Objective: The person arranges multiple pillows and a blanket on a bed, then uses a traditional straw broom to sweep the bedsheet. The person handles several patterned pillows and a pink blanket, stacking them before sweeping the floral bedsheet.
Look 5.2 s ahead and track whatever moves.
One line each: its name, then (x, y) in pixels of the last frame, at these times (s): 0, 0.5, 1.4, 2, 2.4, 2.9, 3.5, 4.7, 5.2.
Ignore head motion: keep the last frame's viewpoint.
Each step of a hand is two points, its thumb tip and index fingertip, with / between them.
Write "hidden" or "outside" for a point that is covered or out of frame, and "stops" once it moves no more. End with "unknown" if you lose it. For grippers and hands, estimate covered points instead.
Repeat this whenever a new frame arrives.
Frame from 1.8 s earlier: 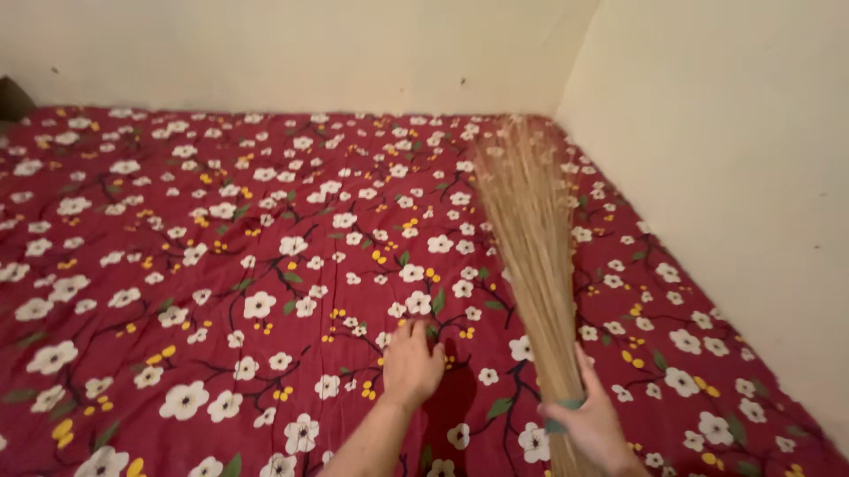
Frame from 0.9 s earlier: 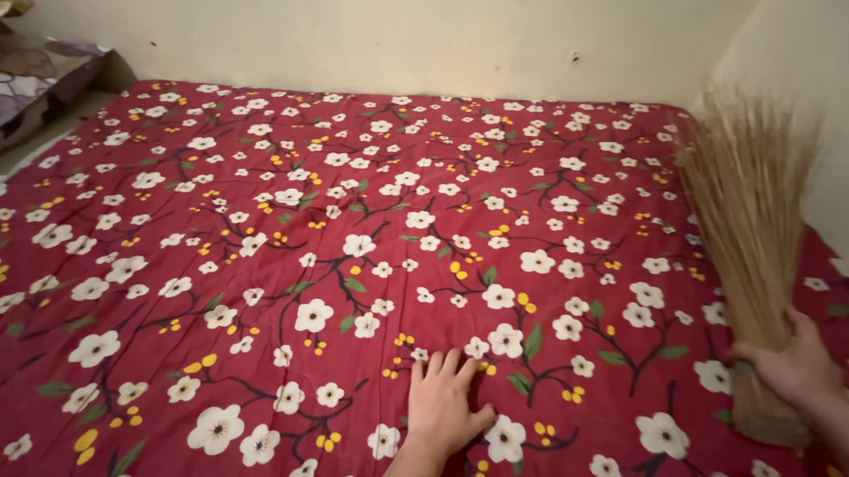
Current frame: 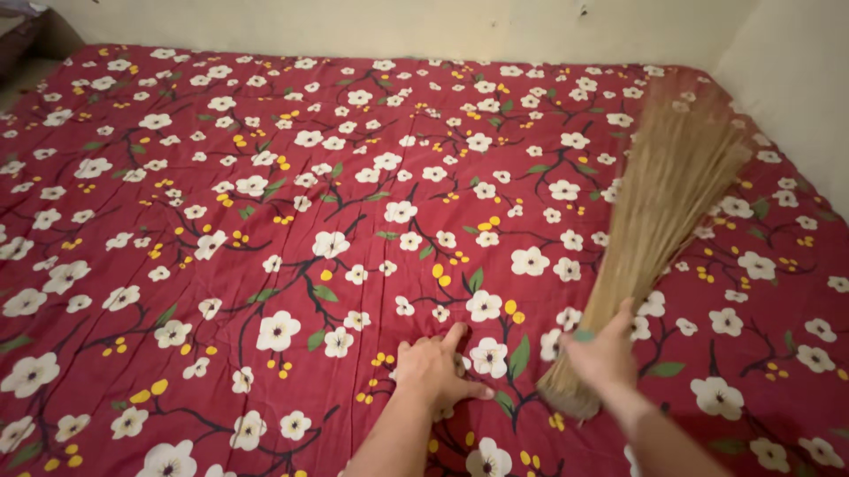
straw broom with green band: (639, 245) (611, 265) (617, 327) (617, 327) (588, 228) (634, 202) (627, 165) (619, 153) (613, 158)
left hand: (489, 399)/(460, 332) (479, 402)/(458, 334) (463, 313)/(450, 273) (482, 294)/(464, 261) (478, 304)/(461, 270) (474, 303)/(454, 270) (464, 309)/(449, 278) (636, 243)/(594, 192) (628, 243)/(588, 200)
right hand: (563, 335)/(637, 295) (536, 367)/(608, 322) (528, 342)/(568, 324) (560, 306)/(592, 279) (534, 310)/(592, 269) (585, 283)/(650, 244) (610, 234)/(649, 186) (611, 211)/(637, 193) (605, 213)/(629, 199)

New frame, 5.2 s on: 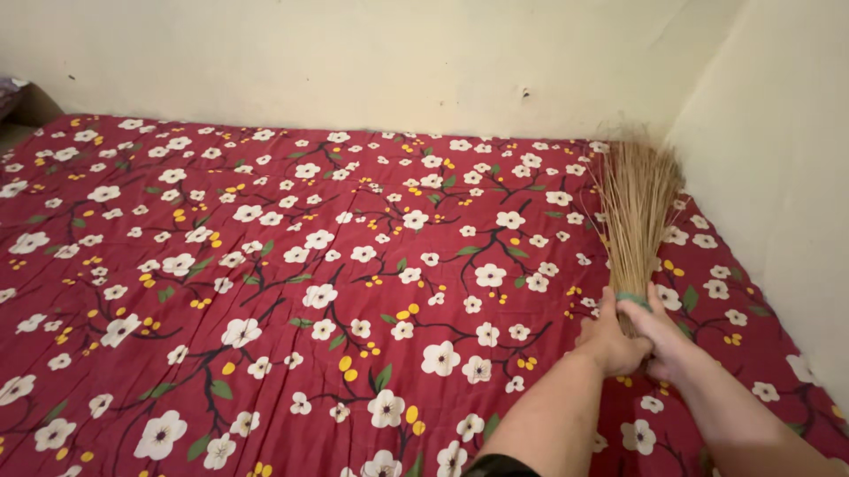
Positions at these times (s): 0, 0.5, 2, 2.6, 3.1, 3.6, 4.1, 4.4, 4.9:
straw broom with green band: (631, 249) (596, 240) (125, 224) (20, 240) (182, 225) (437, 257) (809, 448) outside (730, 332)
left hand: (648, 351)/(600, 288) (608, 330)/(570, 289) (178, 314)/(176, 285) (143, 280)/(124, 272) (276, 286)/(242, 259) (490, 337)/(444, 295) outside outside (713, 394)/(674, 349)
right hand: (620, 307)/(650, 289) (576, 295)/(603, 260) (149, 299)/(217, 246) (115, 321)/(155, 251) (254, 330)/(281, 259) (472, 385)/(492, 304) outside outside (684, 395)/(729, 382)

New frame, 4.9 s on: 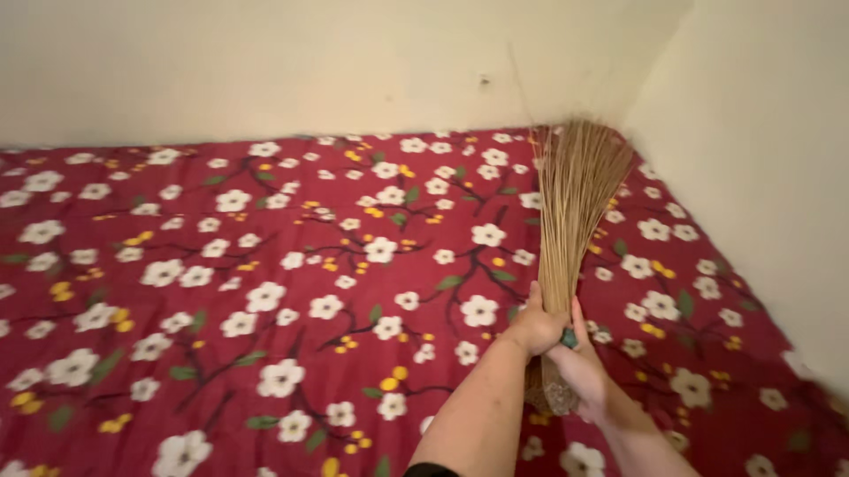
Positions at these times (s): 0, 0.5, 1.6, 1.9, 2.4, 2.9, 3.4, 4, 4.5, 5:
straw broom with green band: (561, 258) (362, 229) outside outside (196, 339) (634, 337) (765, 355) (669, 351) (370, 354) (3, 475)
left hand: (567, 319)/(527, 282) (376, 287)/(340, 264) outside outside (262, 432)/(198, 386) (670, 445)/(597, 370) (799, 461)/(718, 390) (676, 432)/(618, 387) (392, 436)/(345, 403) outside
right hand: (540, 337)/(576, 302) (347, 323)/(386, 269) outside outside outside/(269, 372) (634, 472)/(665, 393) outside/(785, 418) (655, 465)/(683, 412) outside/(396, 413) outside

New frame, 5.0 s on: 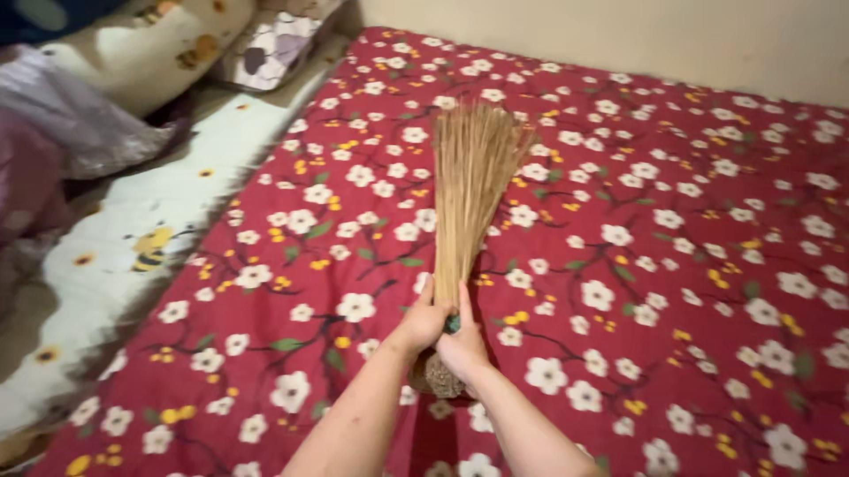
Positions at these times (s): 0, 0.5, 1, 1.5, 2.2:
straw broom with green band: (456, 241) (300, 237) (293, 247) (367, 222) (836, 448)
left hand: (451, 304)/(425, 277) (318, 279)/(303, 260) (309, 286)/(288, 289) (387, 274)/(364, 272) outside
right hand: (431, 332)/(464, 283) (300, 315)/(321, 254) (312, 283)/(288, 307) (399, 284)/(396, 277) outside

